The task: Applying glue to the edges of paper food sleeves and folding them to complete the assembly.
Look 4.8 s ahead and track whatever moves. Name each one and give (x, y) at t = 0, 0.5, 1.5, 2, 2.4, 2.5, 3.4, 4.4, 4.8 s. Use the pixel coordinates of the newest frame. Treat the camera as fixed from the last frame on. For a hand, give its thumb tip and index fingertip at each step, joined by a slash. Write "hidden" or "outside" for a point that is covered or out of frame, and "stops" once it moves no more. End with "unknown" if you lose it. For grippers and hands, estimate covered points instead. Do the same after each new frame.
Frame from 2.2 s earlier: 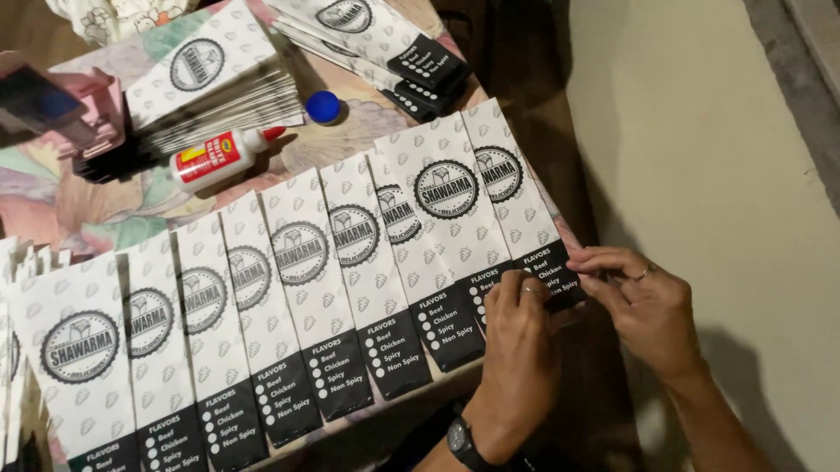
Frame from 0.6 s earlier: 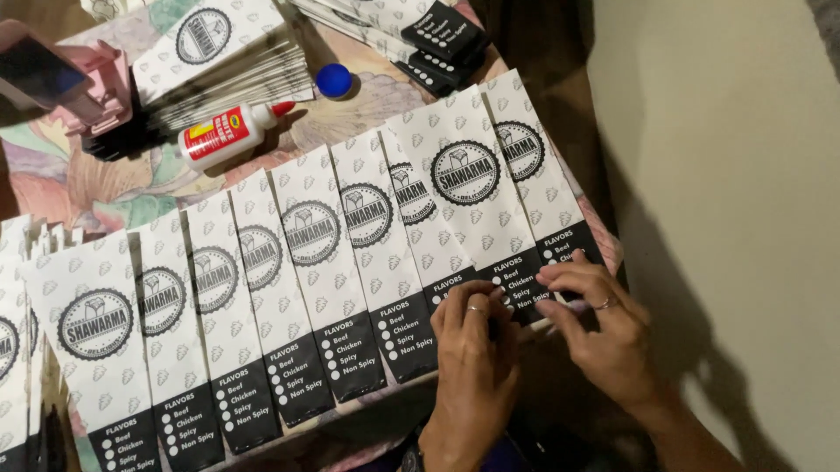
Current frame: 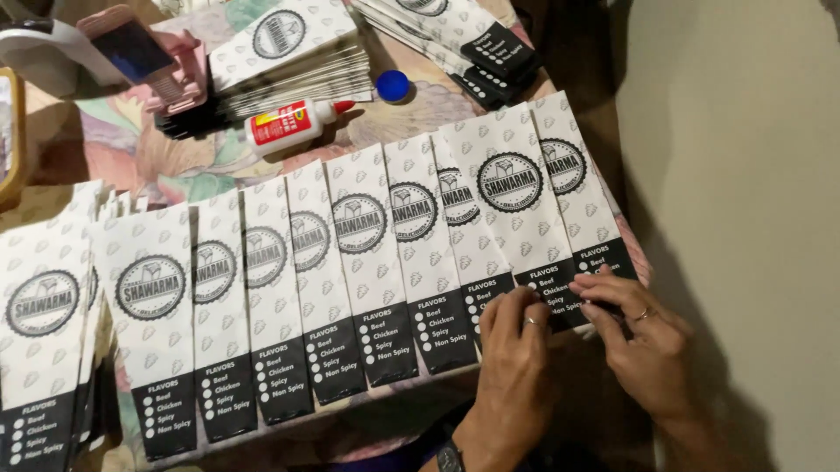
left hand: (531, 347)/(548, 315) (487, 357)/(489, 339) (490, 345)/(483, 339) (497, 339)/(488, 326) (456, 379)/(466, 363) (423, 385)/(429, 363) (437, 363)/(429, 368) (409, 386)/(426, 369) (355, 406)/(368, 381)
right hand: (587, 304)/(583, 297) (523, 357)/(518, 338) (508, 338)/(518, 324) (524, 330)/(520, 323) (534, 330)/(513, 330) (479, 371)/(467, 348) (465, 358)/(469, 355) (472, 347)/(458, 346) (407, 397)/(393, 369)

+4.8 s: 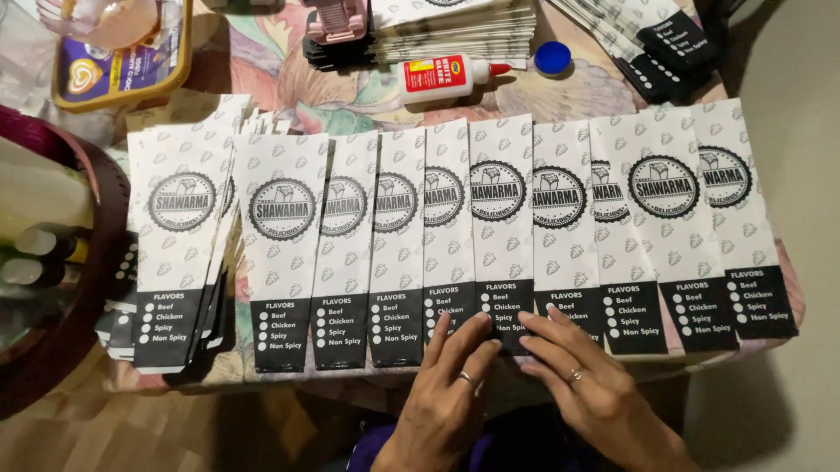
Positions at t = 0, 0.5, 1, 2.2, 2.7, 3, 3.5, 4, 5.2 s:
left hand: (478, 368)/(494, 346) (479, 368)/(490, 356) (489, 348)/(484, 338) (431, 367)/(437, 346) (426, 374)/(436, 359) (442, 353)/(435, 353) (430, 353)/(433, 335) (436, 360)/(439, 336) (395, 379)/(392, 368)
right hand: (524, 372)/(520, 340) (532, 370)/(532, 350) (516, 344)/(522, 338) (472, 376)/(467, 346) (481, 374)/(479, 356) (472, 355)/(478, 355) (476, 347)/(468, 337) (474, 346)/(470, 328) (443, 379)/(438, 361)

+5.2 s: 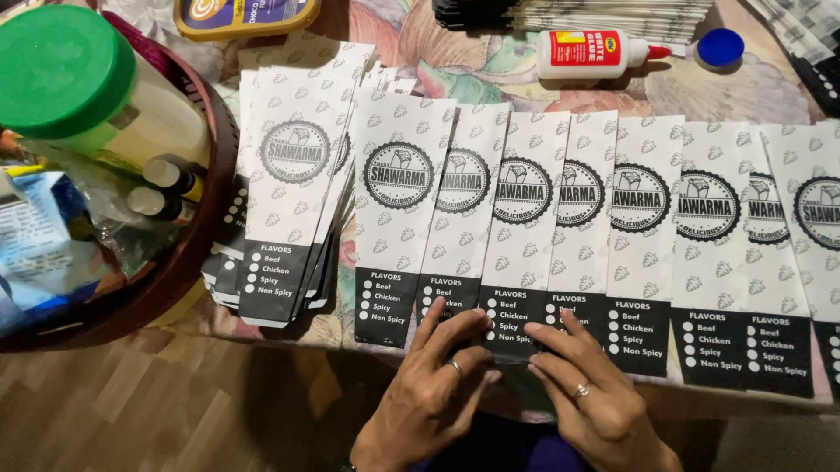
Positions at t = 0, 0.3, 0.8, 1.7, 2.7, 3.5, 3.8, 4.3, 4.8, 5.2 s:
left hand: (490, 369)/(489, 357) (488, 357)/(485, 354) (487, 345)/(484, 313) (473, 351)/(486, 330) (415, 361)/(426, 339) (426, 336)/(423, 322) (433, 337)/(424, 319) (427, 333)/(425, 323) (395, 371)/(397, 337) (364, 362)/(370, 321)
right hand: (533, 376)/(533, 356) (532, 362)/(531, 358) (515, 348)/(525, 331) (518, 347)/(523, 332) (472, 368)/(470, 346) (461, 339)/(465, 329) (475, 340)/(471, 332) (456, 336)/(466, 328) (475, 337)/(465, 315) (397, 360)/(398, 331)

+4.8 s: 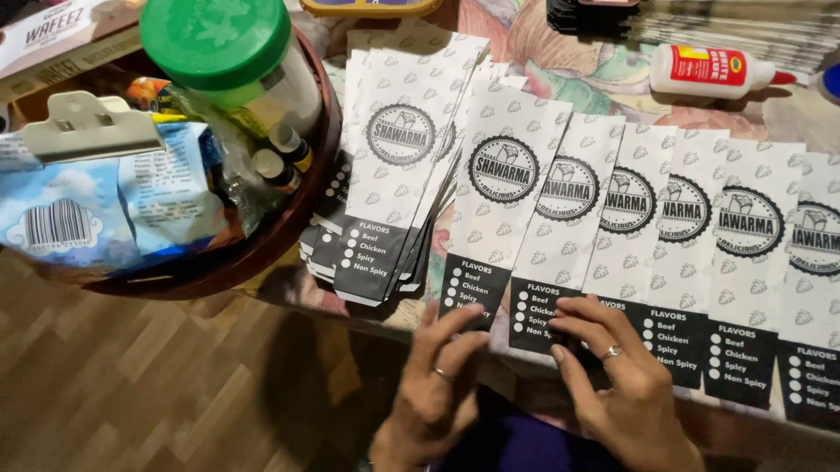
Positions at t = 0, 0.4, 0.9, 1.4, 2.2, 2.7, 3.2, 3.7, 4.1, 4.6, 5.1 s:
left hand: (472, 370)/(486, 336) (438, 357)/(455, 317) (442, 349)/(449, 327) (452, 324)/(437, 325) (452, 320)/(441, 300) (436, 311)/(429, 295) (484, 378)/(477, 362) (520, 402)/(533, 394) (529, 388)/(536, 386) (510, 395)/(523, 386) (552, 441)/(537, 426)
right hand: (559, 347)/(553, 324) (477, 359)/(483, 331) (489, 351)/(489, 341) (485, 330)/(493, 332) (490, 331)/(487, 321) (483, 329)/(483, 310) (558, 399)/(560, 378) (599, 425)/(590, 415) (617, 422)/(611, 440) (634, 427)/(617, 430) (707, 441)/(693, 432)

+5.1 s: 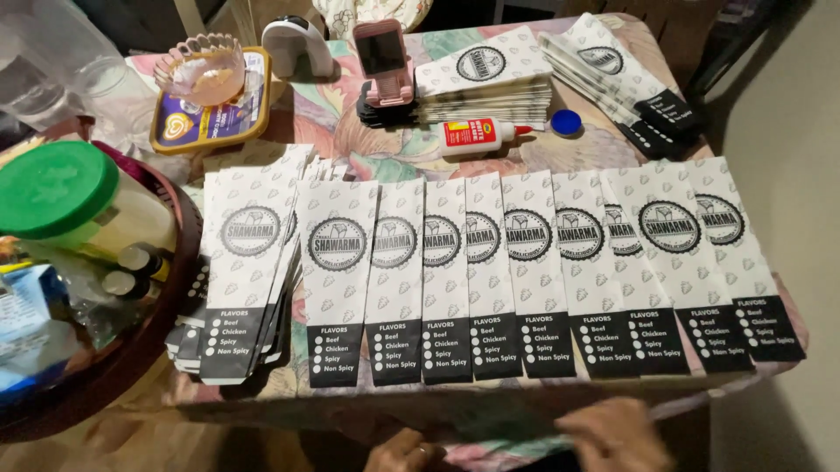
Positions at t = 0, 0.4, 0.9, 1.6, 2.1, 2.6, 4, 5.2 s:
bunch of shawarma paper sleeves: hidden hidden (532, 276) (497, 284) (504, 288) (461, 302) (445, 279) (497, 313)
left hand: (455, 465)/(442, 456) (347, 325)/(322, 332) (448, 288)/(405, 243) (474, 312)/(410, 280) (475, 297)/(409, 253) (414, 310)/(374, 262) (434, 280)/(416, 296) (383, 320)/(351, 260)
right hand: (580, 419)/(568, 416) (723, 264)/(755, 243) (613, 280)/(664, 238) (543, 305)/(595, 242) (553, 291)/(588, 248) (616, 270)/(644, 221) (530, 279)/(511, 255) (595, 338)/(609, 292)

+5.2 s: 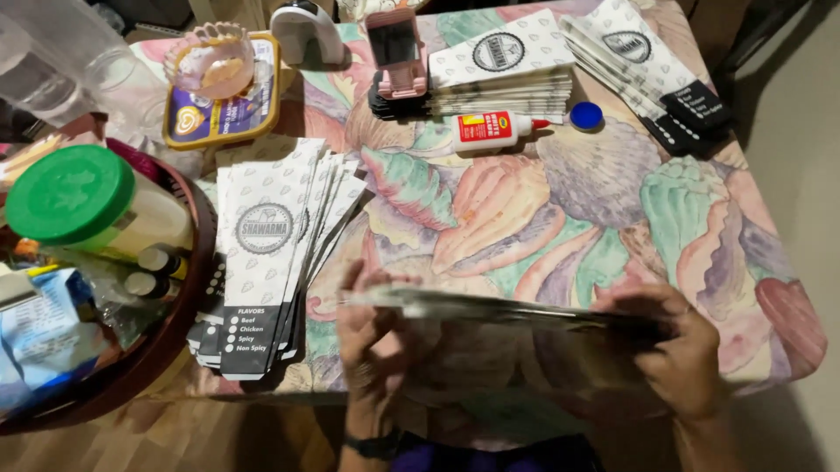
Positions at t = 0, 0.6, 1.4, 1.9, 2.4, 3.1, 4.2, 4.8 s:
bunch of shawarma paper sleeves: (505, 319) (515, 324) (519, 328) (526, 325) (526, 326) (516, 329) (510, 327) (511, 344)
left hand: (394, 326)/(363, 263) (431, 340)/(397, 276) (444, 330)/(419, 276) (444, 342)/(416, 290) (453, 345)/(422, 291) (436, 338)/(424, 290) (440, 331)/(427, 291) (439, 345)/(423, 290)
right hand: (603, 343)/(619, 299) (668, 349)/(678, 285) (661, 347)/(671, 339) (654, 333)/(692, 304) (692, 343)/(690, 327) (689, 330)/(681, 316) (667, 350)/(670, 296) (650, 366)/(651, 310)

